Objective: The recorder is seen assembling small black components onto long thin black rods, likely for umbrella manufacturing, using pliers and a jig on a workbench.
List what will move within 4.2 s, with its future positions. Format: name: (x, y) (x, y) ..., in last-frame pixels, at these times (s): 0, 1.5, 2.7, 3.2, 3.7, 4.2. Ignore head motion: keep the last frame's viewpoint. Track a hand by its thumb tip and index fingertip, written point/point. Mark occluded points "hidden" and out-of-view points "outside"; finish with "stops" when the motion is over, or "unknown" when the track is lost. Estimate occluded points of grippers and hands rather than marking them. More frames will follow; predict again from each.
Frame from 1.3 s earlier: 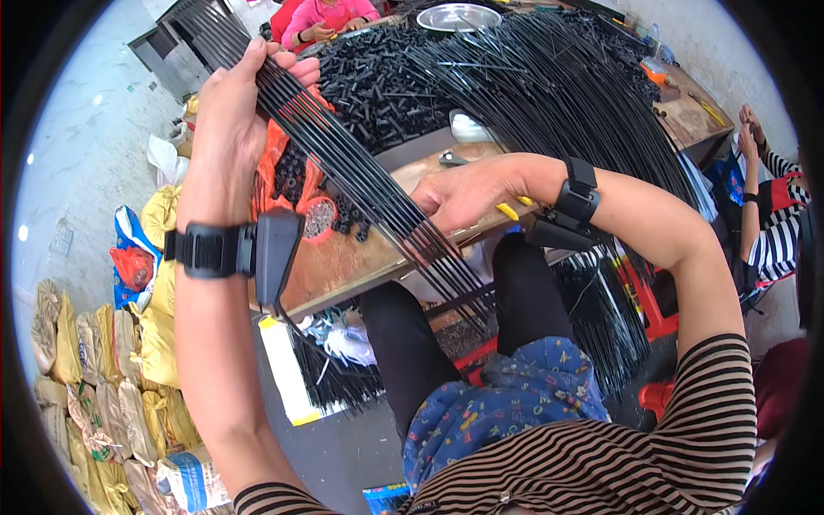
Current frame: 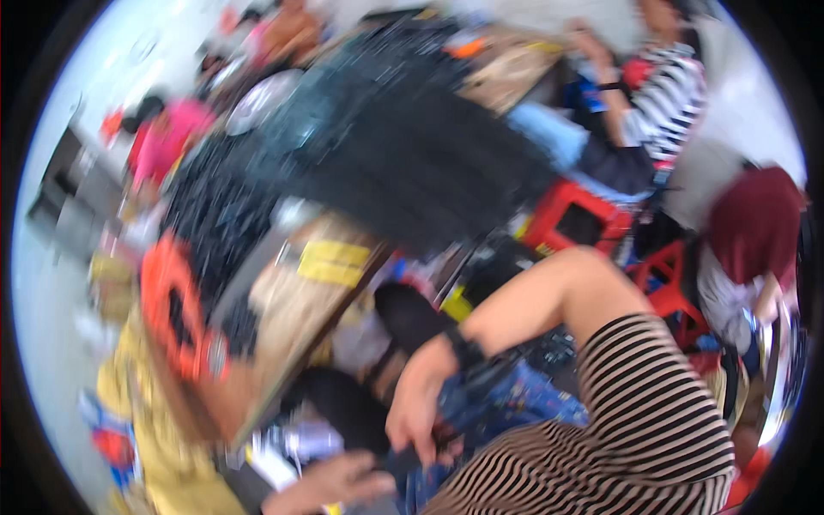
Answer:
bundle of black umbrella ribs: (402, 461) (296, 341) (330, 360) (311, 355) (315, 340) (310, 365)
left hand: (389, 482)/(373, 483) (317, 253)/(342, 282) (352, 376)/(352, 371) (262, 362)/(284, 343) (276, 348)/(287, 333) (265, 365)/(278, 359)
right hand: (438, 464)/(445, 462) (305, 192)/(310, 225) (290, 349)/(298, 359) (291, 355)/(279, 356) (296, 341)/(294, 348) (287, 359)/(283, 364)

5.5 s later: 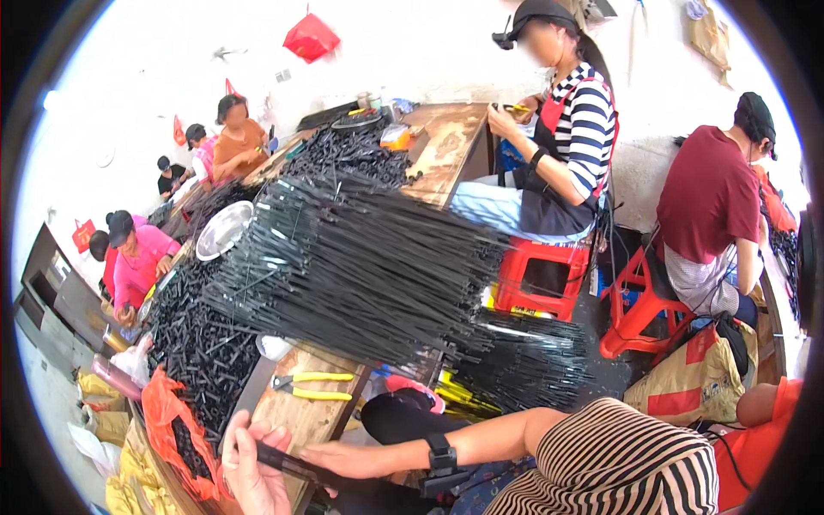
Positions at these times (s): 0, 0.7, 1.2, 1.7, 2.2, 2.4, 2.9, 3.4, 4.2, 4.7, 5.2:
bundle of black umbrella ribs: (328, 478) (356, 478) (359, 471) (341, 475) (351, 488) (368, 476) (368, 458) (391, 456) (394, 460) (388, 462) (387, 461)
left hand: (241, 429)/(243, 419) outside/(235, 481) outside outside/(202, 507) outside unknown
right hand: (301, 452)/(310, 469) (315, 442)/(321, 454) (317, 437)/(323, 449) (319, 449)/(323, 457) (314, 447)/(320, 456) (322, 445)/(328, 455) (320, 440)/(318, 449) (333, 435)/(337, 446) (336, 435)/(339, 447) (341, 444)/(344, 455) (342, 443)/(344, 455)

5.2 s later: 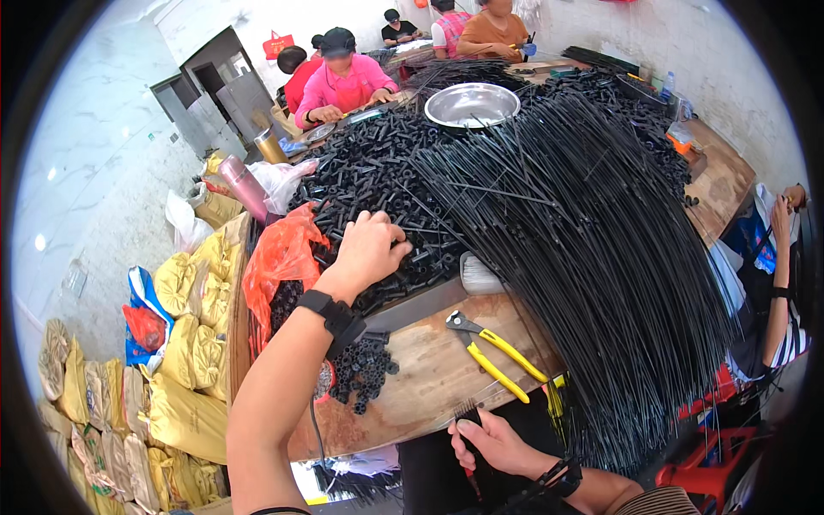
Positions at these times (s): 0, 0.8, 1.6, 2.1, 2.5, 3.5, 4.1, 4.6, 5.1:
bundle of black umbrella ribs: (487, 470) (485, 467) (487, 461) (488, 462) (488, 468) (461, 490) (462, 484) stops
black plastic flared sleeve: hidden hidden (378, 233) hidden hidden (379, 454) (382, 443) (381, 446) (394, 458)
black plastic notched runner: hidden hidden hidden hidden (401, 259) (404, 437) (411, 432) (410, 435) (420, 427)
left hand: (405, 247)/(401, 236) (440, 214)/(437, 209) (374, 198)/(375, 209) (413, 285)/(406, 274) (405, 269)/(398, 256) (395, 435)/(399, 417) (408, 433)/(406, 414) (408, 436)/(409, 418) (424, 461)/(417, 424)
right hand: (461, 424)/(451, 432) (461, 426)/(450, 434) (462, 418)/(452, 427) (461, 420)/(450, 428) (462, 419)/(452, 429) (430, 459)/(417, 448) (431, 456)/(421, 440) (431, 456)/(427, 445) (437, 449)/(434, 440)

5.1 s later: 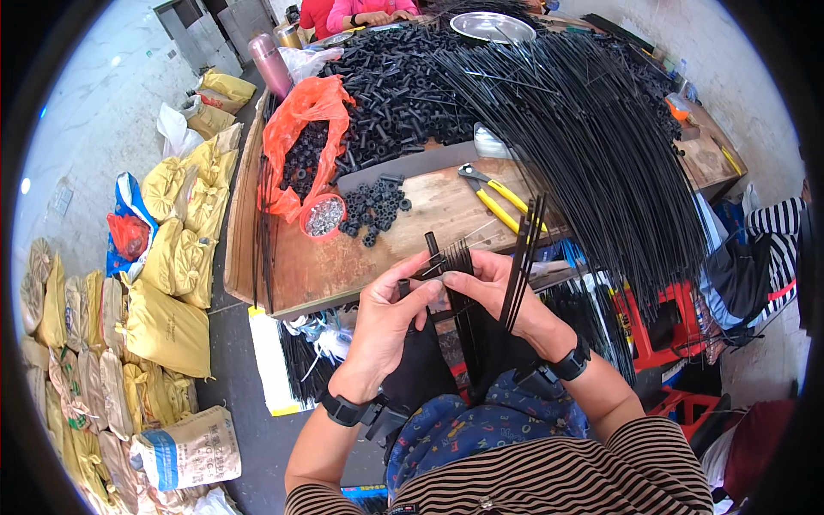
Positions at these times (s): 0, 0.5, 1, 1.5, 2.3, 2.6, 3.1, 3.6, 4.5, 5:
bundle of black umbrella ribs: (474, 322) (472, 323) (454, 308) (452, 318) (461, 343) (467, 339) (464, 335) (465, 336) stops
black plastic flared sleeve: (404, 287) (409, 280) (402, 277) (398, 278) (390, 237) (407, 244) (409, 242) (408, 242) (418, 250) (417, 249)
black plastic notched runner: (434, 251) (431, 251) (432, 252) (432, 258) (415, 281) (425, 275) (424, 269) (423, 268) (430, 272) (431, 270)
left hand: (436, 286)/(429, 253) (440, 274)/(427, 256) (428, 266)/(428, 251) (422, 278)/(426, 264) (386, 186)/(402, 171) (393, 197)/(414, 183) (418, 256)/(420, 230) (414, 254)/(415, 221) (429, 267)/(426, 226) (438, 286)/(435, 252)
right hand: (448, 278)/(443, 274) (444, 282)/(438, 278) (445, 275)/(437, 276) (444, 279)/(428, 279) (439, 299)/(419, 303) (444, 291)/(428, 297) (446, 288)/(428, 293) (444, 290)/(429, 294) (453, 289)/(430, 288) (451, 286)/(433, 290)

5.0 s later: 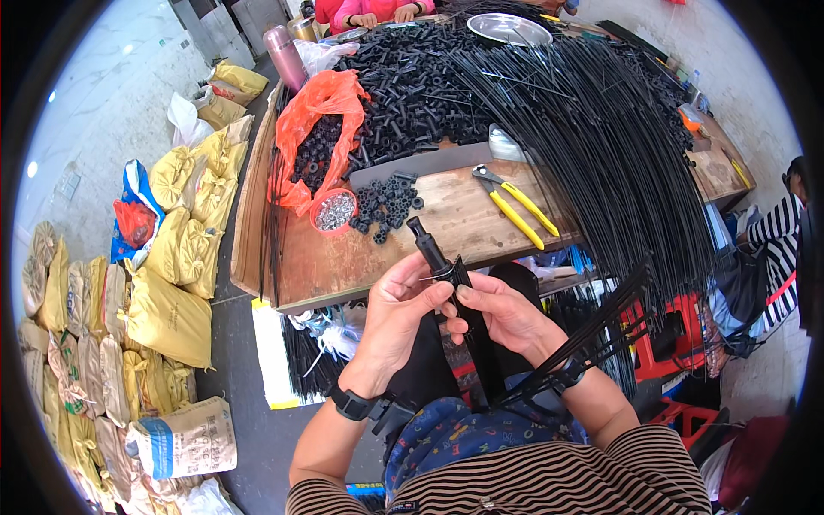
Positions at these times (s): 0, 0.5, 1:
left hand: (448, 286)/(447, 252) (453, 281)/(441, 251) (441, 268)/(452, 242)

